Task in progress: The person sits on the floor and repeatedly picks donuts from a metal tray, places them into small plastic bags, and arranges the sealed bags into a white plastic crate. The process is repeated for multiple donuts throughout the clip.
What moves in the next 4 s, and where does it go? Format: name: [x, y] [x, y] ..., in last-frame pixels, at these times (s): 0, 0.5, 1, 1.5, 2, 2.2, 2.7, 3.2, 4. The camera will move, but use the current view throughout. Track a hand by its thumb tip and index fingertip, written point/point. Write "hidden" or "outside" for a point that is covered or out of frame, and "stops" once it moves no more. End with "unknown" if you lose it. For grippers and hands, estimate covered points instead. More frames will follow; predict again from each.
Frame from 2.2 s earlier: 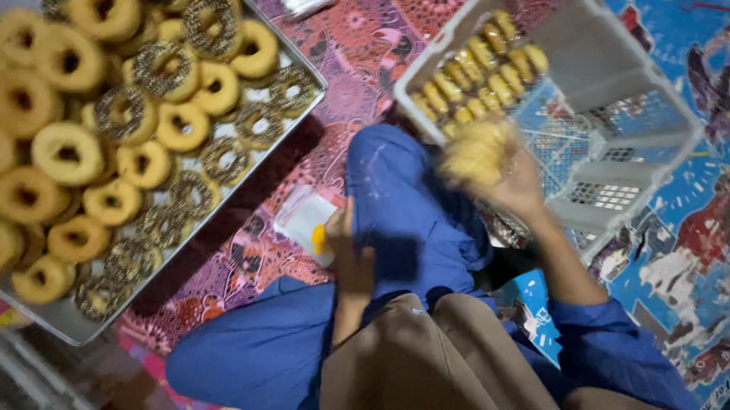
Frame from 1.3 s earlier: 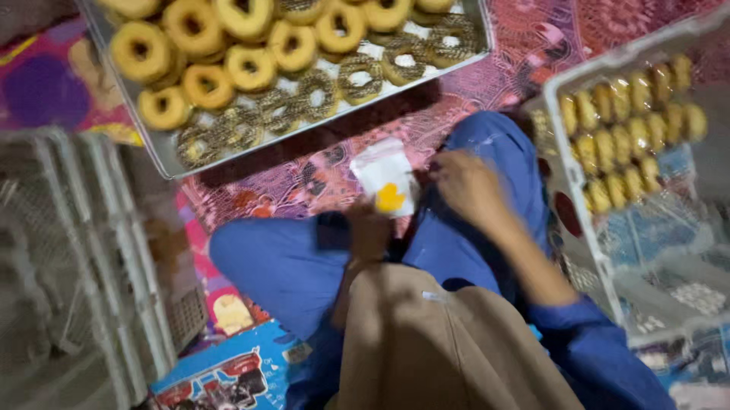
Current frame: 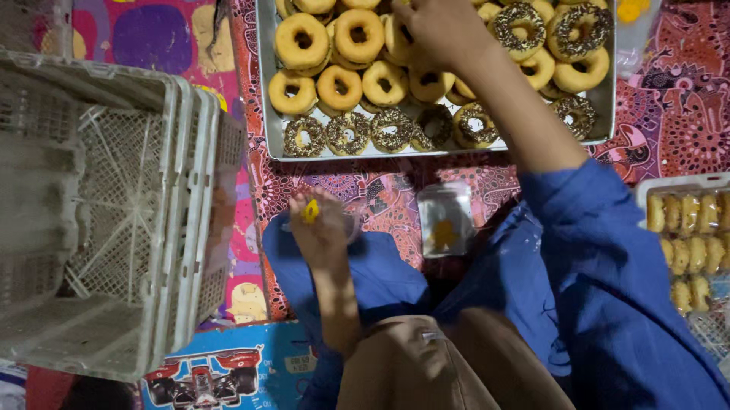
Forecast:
chocolate sprinkle donut: [404, 34] [414, 224] [421, 231] [457, 262] [397, 312] [386, 276] [344, 233] [396, 191] [396, 191]
clear bag with yellow logo: [313, 212] [352, 197] [424, 246] [469, 288] [404, 330] [388, 283] [344, 233] [396, 191] [396, 191]
clear bag with yellow logo: hidden hidden hidden hidden hidden hidden hidden [441, 215] [296, 210]
left hand: [288, 201]/[300, 198] [334, 185]/[355, 163] [393, 227]/[390, 204] [455, 292]/[454, 292] [389, 302]/[383, 297] [357, 230]/[357, 230] [328, 231]/[324, 236] [444, 213]/[435, 191] [269, 207]/[282, 189]
right hand: [417, 55]/[401, 12] [422, 242]/[431, 202] [433, 259]/[430, 246] [480, 290]/[476, 276] [500, 218]/[504, 207] [424, 240]/[420, 220] [406, 223]/[410, 219] [451, 227]/[449, 222] [333, 30]/outside

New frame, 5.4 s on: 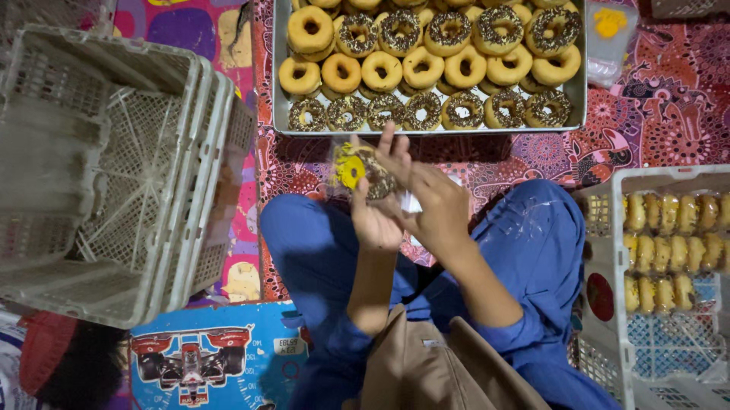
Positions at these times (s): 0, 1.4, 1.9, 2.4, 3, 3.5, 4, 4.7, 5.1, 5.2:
chocolate sprinkle donut: [372, 173] [361, 230] [325, 235] [396, 183] [392, 189] stops
chocolate sprinkle donut: [310, 28] [310, 28] [310, 28] [310, 28] [310, 28] [296, 37] [377, 196] [390, 190] [441, 247] [434, 207]
clear bag with yellow logo: [355, 171] [361, 228] [325, 235] [396, 184] [392, 189] stops
clear bag with yellow logo: hidden hidden hidden [435, 217] [353, 180] [273, 183] [346, 180] [387, 192] [440, 243] [433, 212]
left hand: [358, 178]/[348, 131] [336, 188]/[341, 198] [310, 235]/[311, 236] [395, 186]/[386, 173] [320, 189]/[334, 174] [252, 189]/[265, 176] [328, 181]/[342, 160] [369, 198]/[379, 171] [437, 235]/[429, 227] [434, 236]/[428, 231]
right hand: [386, 207]/[398, 166] [449, 216]/[438, 190] [369, 221]/[366, 229] [439, 212]/[440, 211] [373, 232]/[362, 189] [291, 61]/[316, 34] [377, 214]/[389, 178] [413, 216]/[416, 204] [470, 227]/[472, 209] [463, 229]/[456, 216]

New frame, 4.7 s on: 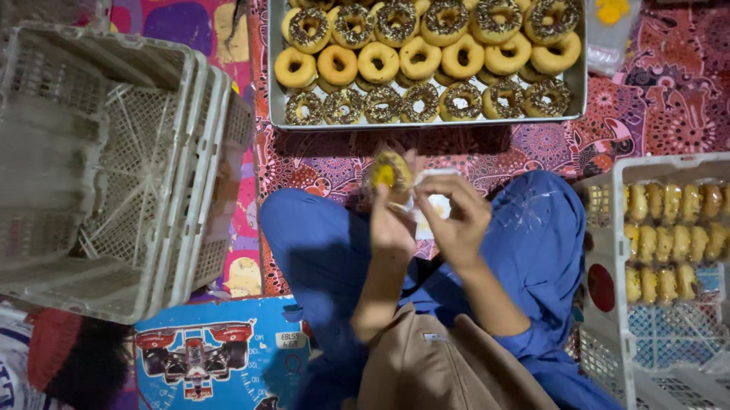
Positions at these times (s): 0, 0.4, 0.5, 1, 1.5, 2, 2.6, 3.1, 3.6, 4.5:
chocolate sprinkle donut: [389, 175] [440, 232] [433, 191] [388, 229] [339, 198] [399, 169] [626, 217] [724, 282] hidden hidden
clear bag with yellow logo: [387, 178] [439, 228] [431, 196] [387, 227] [339, 199] [398, 170] [620, 219] [723, 282] hidden hidden
clear bag with yellow logo: hidden hidden hidden hidden hidden hidden hidden hidden [450, 197] [485, 193]
left hand: [369, 184]/[379, 157] [437, 220]/[428, 212] [433, 221]/[427, 216] [379, 225]/[375, 220] [327, 205]/[319, 205] [394, 172]/[373, 160] [531, 216]/[535, 178] [466, 180]/[471, 176] [443, 221]/[436, 199] [454, 208]/[448, 179]
right hand: [412, 201]/[415, 188] [469, 211]/[471, 193] [461, 213]/[455, 200] [489, 172]/[494, 162] [368, 205]/[368, 209] [402, 179]/[415, 185] [603, 233]/[649, 214] [700, 272]/outside [477, 205]/[478, 187] [454, 207]/[460, 169]

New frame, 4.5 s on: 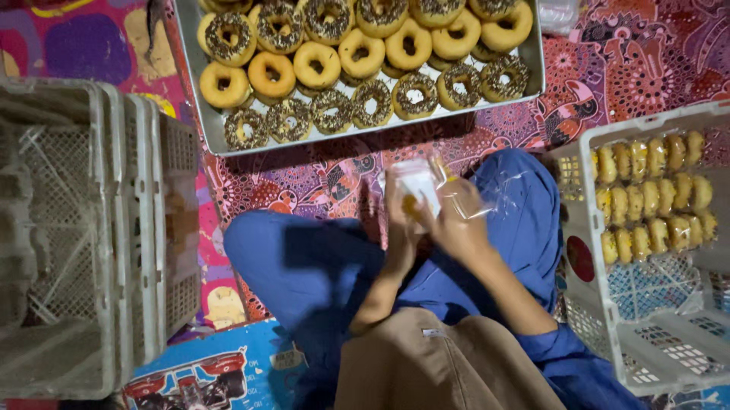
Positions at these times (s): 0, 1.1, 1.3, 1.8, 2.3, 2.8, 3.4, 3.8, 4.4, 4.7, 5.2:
chocolate sprinkle donut: [494, 5] [354, 186] [367, 202] [400, 231] [403, 246] [339, 291] [311, 242] [353, 181] stops
clear bag with yellow logo: [447, 194] [348, 177] [364, 199] [393, 226] [403, 242] [341, 279] [311, 242] [353, 181] stops
clear bag with yellow logo: hidden hidden hidden hidden hidden hidden hidden [402, 205] [418, 225] [414, 212] [436, 142]
left hand: [417, 216]/[406, 183] [338, 186]/[338, 154] [367, 202]/[352, 176] [359, 227]/[351, 208] [415, 286]/[413, 275] [308, 254]/[309, 251] [295, 239]/[288, 246] [354, 178]/[346, 168] [408, 192]/[409, 194] [406, 179]/[401, 167] [409, 195]/[385, 149]
right hand: [417, 213]/[416, 173] [378, 219]/[378, 181] [396, 217]/[393, 201] [398, 250]/[409, 239] [435, 283]/[428, 270] [430, 209]/[423, 193] [355, 217]/[361, 227] [408, 198]/[400, 183] [437, 227]/[428, 220] [436, 218]/[428, 212] [408, 220]/[410, 182]

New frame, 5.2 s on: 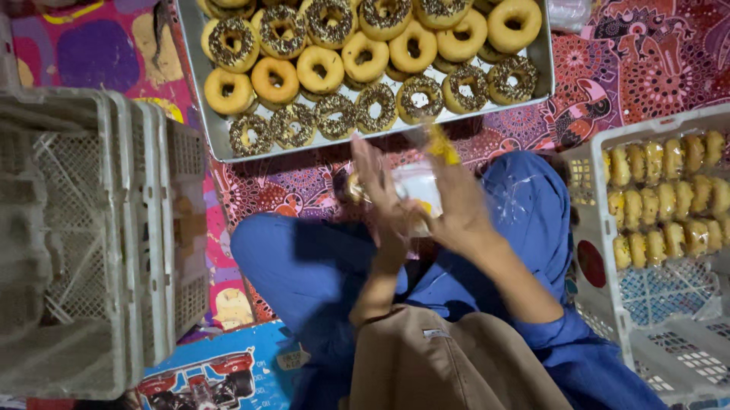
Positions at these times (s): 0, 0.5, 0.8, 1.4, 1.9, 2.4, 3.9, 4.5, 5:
chocolate sprinkle donut: hidden outside [406, 185] [391, 220] [369, 228] [420, 264] [359, 183] stops
clear bag with yellow logo: [439, 146] [289, 162] [322, 162] [339, 200] [362, 216] [418, 254] [359, 183] stops
clear bag with yellow logo: hidden hidden hidden hidden hidden hidden [408, 208] [424, 159] [425, 126]
left hand: [411, 201]/[386, 153] [263, 163]/[281, 147] [299, 161]/[311, 145] [328, 211]/[333, 185] [351, 222]/[334, 174] [411, 286]/[411, 276] [345, 184]/[337, 181] [443, 213]/[447, 188] [346, 190]/[346, 156]
right hand: [410, 225]/[412, 186] [434, 20]/outside [415, 192]/[433, 152] [401, 237]/[418, 211] [399, 237]/[403, 223] [440, 281]/[434, 266] [412, 191]/[413, 187] [431, 208]/[425, 171] [395, 181]/[407, 135]

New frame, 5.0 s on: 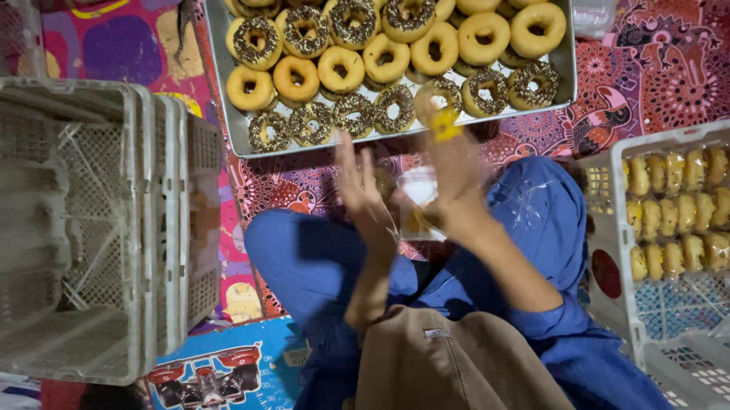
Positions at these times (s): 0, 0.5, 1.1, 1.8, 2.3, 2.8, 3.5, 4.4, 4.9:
chocolate sprinkle donut: [408, 16] [396, 1] [327, 206] [438, 308] [356, 330] [318, 238] [374, 190] [639, 304] [701, 329]
clear bag with yellow logo: [444, 123] [280, 160] [327, 183] [433, 276] [355, 292] [319, 235] [372, 190] [637, 304] [701, 329]
left hand: [361, 186]/[362, 152] [242, 162]/[261, 141] [307, 188]/[309, 149] [416, 272]/[412, 268] [355, 288]/[350, 286] [300, 246]/[301, 247] [364, 175]/[357, 168] [443, 195]/[459, 179] [493, 259]/[489, 235]
right hand: [411, 178]/[425, 132] [387, 36]/outside [364, 222]/[370, 149] [444, 267]/[437, 242] [455, 221]/[460, 192] [346, 238]/[348, 239] [371, 197]/[375, 181] [623, 299]/[660, 295] [653, 245]/[571, 205]

